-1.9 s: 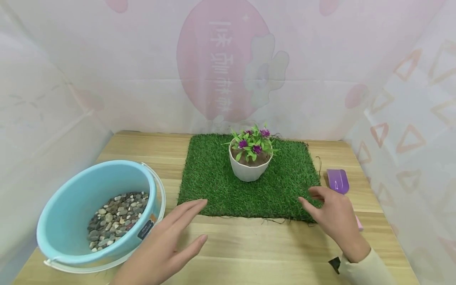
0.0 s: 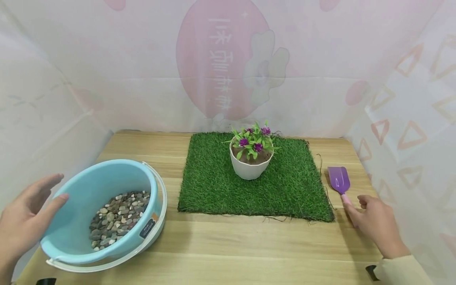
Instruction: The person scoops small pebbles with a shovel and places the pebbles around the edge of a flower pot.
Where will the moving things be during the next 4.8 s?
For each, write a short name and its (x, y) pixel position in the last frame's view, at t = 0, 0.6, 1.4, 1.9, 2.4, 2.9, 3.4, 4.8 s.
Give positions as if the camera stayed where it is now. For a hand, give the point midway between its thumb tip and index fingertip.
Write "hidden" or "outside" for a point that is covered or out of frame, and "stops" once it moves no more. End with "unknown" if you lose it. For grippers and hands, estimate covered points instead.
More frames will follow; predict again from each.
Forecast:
light blue plastic bucket: (104, 214) (103, 214) (103, 214) (103, 213) (105, 214) (111, 217) (118, 221) (155, 230)
left hand: (59, 182) (72, 182) (67, 178) (67, 179) (67, 179) (73, 182) (81, 184) (120, 187)

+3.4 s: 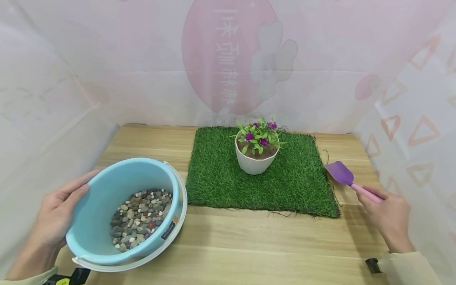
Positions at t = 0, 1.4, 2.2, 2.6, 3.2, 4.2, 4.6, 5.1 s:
light blue plastic bucket: (126, 213) (162, 223) (182, 226) (192, 226) (207, 226) (213, 224) stops
purple shovel with pink handle: (352, 184) (348, 184) (346, 184) (346, 184) (343, 182) (327, 179) (313, 178) (289, 186)
left hand: (90, 177) (127, 180) (146, 179) (159, 178) (177, 174) stops
right hand: (354, 191) (350, 190) (349, 191) (349, 190) (346, 188) (335, 188) (323, 188) (298, 193)

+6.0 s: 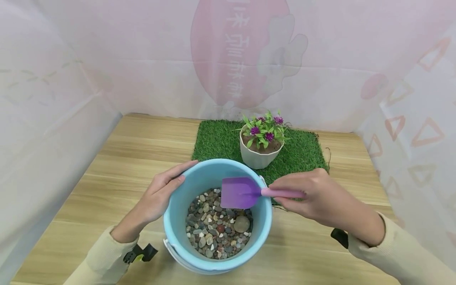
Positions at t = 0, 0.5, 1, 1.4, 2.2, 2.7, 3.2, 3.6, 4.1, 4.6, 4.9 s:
purple shovel with pink handle: (261, 192) (253, 192) (246, 196) (241, 194) (232, 196) (233, 197) (223, 207) (219, 208) (224, 207) (228, 204) (236, 200)
scoop of small pebbles: hidden hidden hidden hidden hidden hidden (205, 213) (203, 216) (196, 213) (194, 209) (203, 202)
right hand: (264, 196) (252, 195) (243, 201) (244, 197) (234, 199) (231, 200) (221, 207) (214, 208) (220, 207) (232, 206) (241, 201)

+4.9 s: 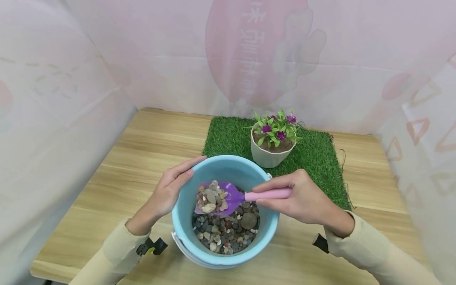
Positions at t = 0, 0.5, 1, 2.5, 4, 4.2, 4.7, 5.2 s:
purple shovel with pink handle: (244, 197) (258, 192) (273, 189) (319, 177) (309, 168) (310, 165) (309, 160) (307, 156)
scoop of small pebbles: (212, 198) (227, 190) (240, 184) (288, 165) (287, 155) (289, 153) (289, 148) (287, 147)
right hand: (250, 199) (263, 195) (279, 192) (326, 182) (310, 172) (310, 168) (307, 163) (304, 158)

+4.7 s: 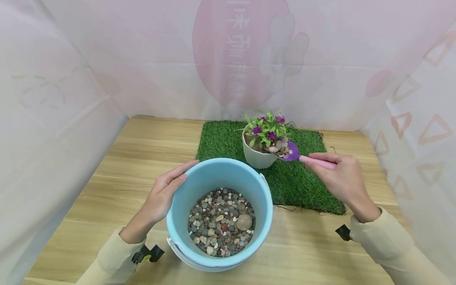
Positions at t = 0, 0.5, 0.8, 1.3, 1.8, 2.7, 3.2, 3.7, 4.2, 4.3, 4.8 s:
purple shovel with pink handle: (299, 158) (297, 154) (296, 151) (293, 147) (292, 143) (299, 138) (309, 142) (325, 147) (320, 152) (317, 156) (295, 170)
right hand: (298, 161) (294, 156) (293, 152) (289, 148) (288, 146) (293, 140) (305, 143) (323, 147) (328, 157) (326, 161) (303, 173)

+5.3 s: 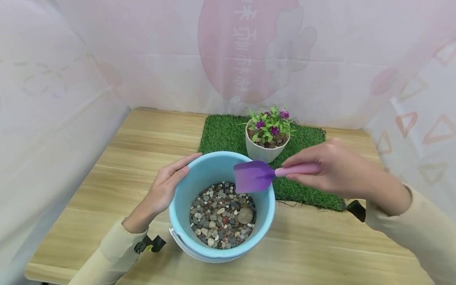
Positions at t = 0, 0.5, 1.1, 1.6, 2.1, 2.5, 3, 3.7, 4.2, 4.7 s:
purple shovel with pink handle: (275, 173) (257, 182) (249, 188) (242, 190) (231, 200) (228, 202) (225, 207) (230, 205) (235, 199) (249, 186)
scoop of small pebbles: hidden hidden hidden hidden hidden (207, 212) (205, 217) (200, 215) (200, 204) (215, 186)
right hand: (281, 176) (256, 183) (244, 190) (239, 193) (223, 203) (220, 204) (221, 205) (229, 205) (237, 200) (252, 188)

